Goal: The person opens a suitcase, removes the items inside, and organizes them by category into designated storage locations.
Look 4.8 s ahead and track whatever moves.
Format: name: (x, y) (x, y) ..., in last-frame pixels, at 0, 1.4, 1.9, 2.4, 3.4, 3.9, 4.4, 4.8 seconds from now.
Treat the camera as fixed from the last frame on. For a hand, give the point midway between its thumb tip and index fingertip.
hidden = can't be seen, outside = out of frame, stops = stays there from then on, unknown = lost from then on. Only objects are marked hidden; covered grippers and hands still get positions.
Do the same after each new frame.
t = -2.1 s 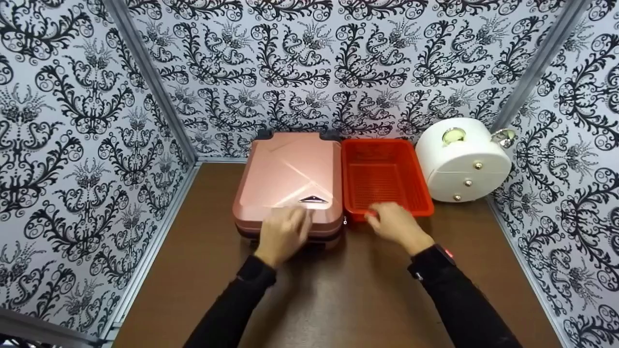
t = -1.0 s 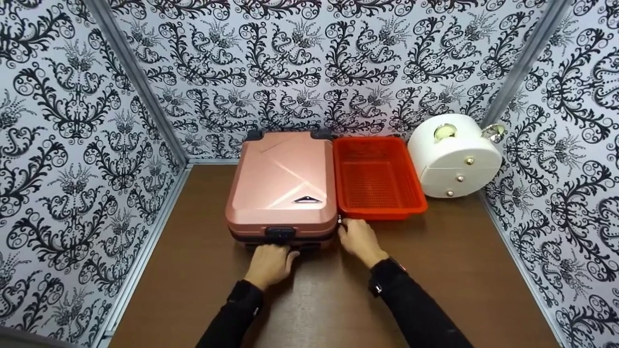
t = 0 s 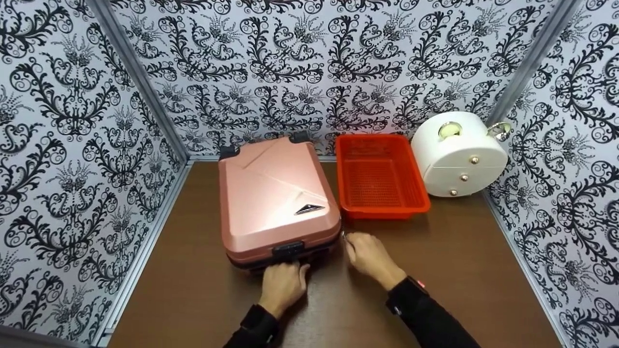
pink hard-shell suitcase: (279, 200) (278, 200) (279, 200) (278, 200) (264, 207) (261, 204) (262, 204) (256, 199)
left hand: (303, 274) (304, 264) (253, 277) (219, 252) (228, 213) (228, 208) (202, 183) (200, 198)
right hand: (349, 250) (300, 220) (302, 220) (302, 220) (295, 232) (285, 229) (282, 234) (295, 214)

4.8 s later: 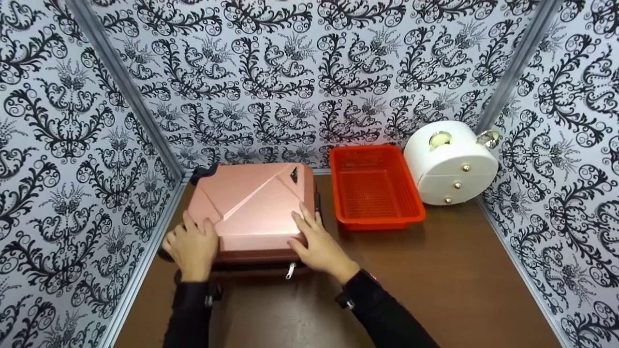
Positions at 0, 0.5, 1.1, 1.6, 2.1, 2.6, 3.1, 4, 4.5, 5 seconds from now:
left hand: (195, 216) (292, 276) (280, 277) (189, 280) (166, 260) (213, 233) (228, 227) (197, 216) (204, 226) (212, 233)
right hand: (291, 228) (290, 228) (291, 228) (291, 228) (291, 230) (297, 226) (279, 244) (259, 252) (274, 240) (285, 229)

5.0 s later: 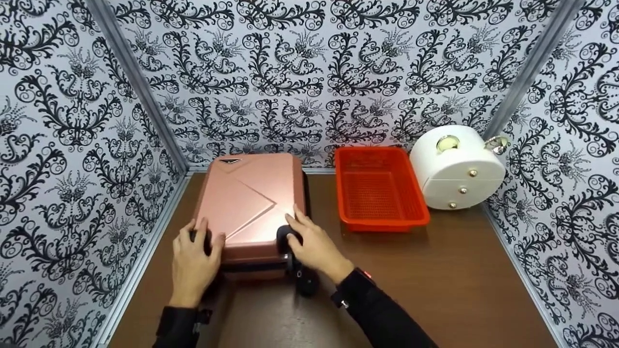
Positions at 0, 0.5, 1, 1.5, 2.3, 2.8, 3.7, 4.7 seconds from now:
left hand: (215, 228) (217, 230) (217, 230) (216, 232) (217, 233) (216, 233) (233, 261) (245, 283)
right hand: (289, 227) (305, 272) (294, 280) (301, 276) (304, 283) (264, 289) (278, 223) (274, 232)

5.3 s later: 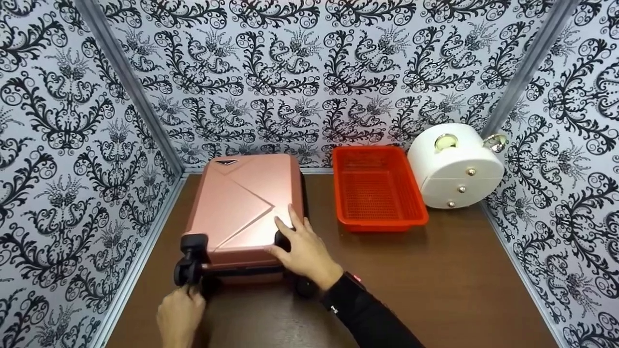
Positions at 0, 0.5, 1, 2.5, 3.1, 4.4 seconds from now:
pink hard-shell suitcase: (246, 216) (249, 214) (249, 214) (247, 210) (248, 205) (240, 192)
left hand: (194, 298) (185, 281) (187, 274) (237, 250) (235, 229) (176, 199)
right hand: (271, 234) (274, 235) (277, 234) (300, 226) (311, 251) (335, 235)

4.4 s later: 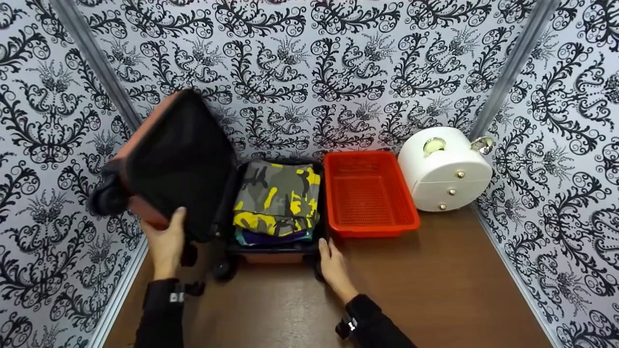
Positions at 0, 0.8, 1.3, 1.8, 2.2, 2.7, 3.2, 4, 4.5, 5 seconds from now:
pink hard-shell suitcase: (230, 201) (223, 213) (222, 214) (223, 214) (219, 218) (214, 232) stops
red plastic basket: (368, 193) (368, 193) (368, 193) (369, 193) (370, 204) (372, 222) stops
grey and yellow camouflage garment: (278, 198) (278, 198) (278, 198) (278, 198) (278, 198) (278, 198) (278, 198) (272, 216) (274, 214) (285, 204)
left hand: (165, 211) (172, 247) (209, 242) (274, 256) (272, 263) (269, 282) (268, 276) (239, 214) (241, 212) (261, 185)
right hand: (327, 241) (328, 242) (326, 246) (359, 233) (358, 247) (359, 273) (358, 275) (312, 224) stops

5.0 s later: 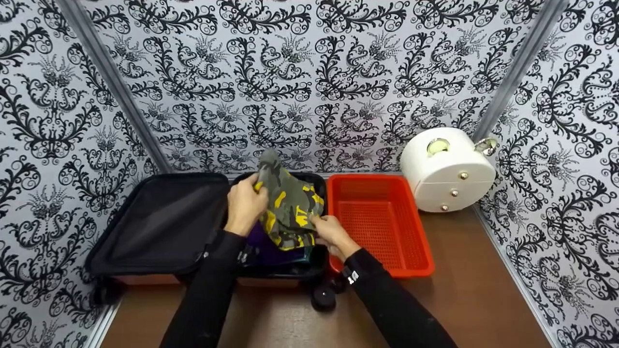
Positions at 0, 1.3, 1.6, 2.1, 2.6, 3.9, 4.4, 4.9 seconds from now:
grey and yellow camouflage garment: (288, 204) (367, 209) (369, 221) (370, 226) stops
folded purple garment: (269, 246) (269, 246) (269, 246) (269, 246) (269, 246) (272, 222) (274, 213) (282, 221)
left hand: (264, 183) (332, 210) (345, 226) (357, 237) (319, 218) (249, 226) (258, 200) (278, 193)
right hand: (311, 222) (408, 204) (406, 215) (401, 218) (352, 210) (304, 233) (302, 231) (301, 228)

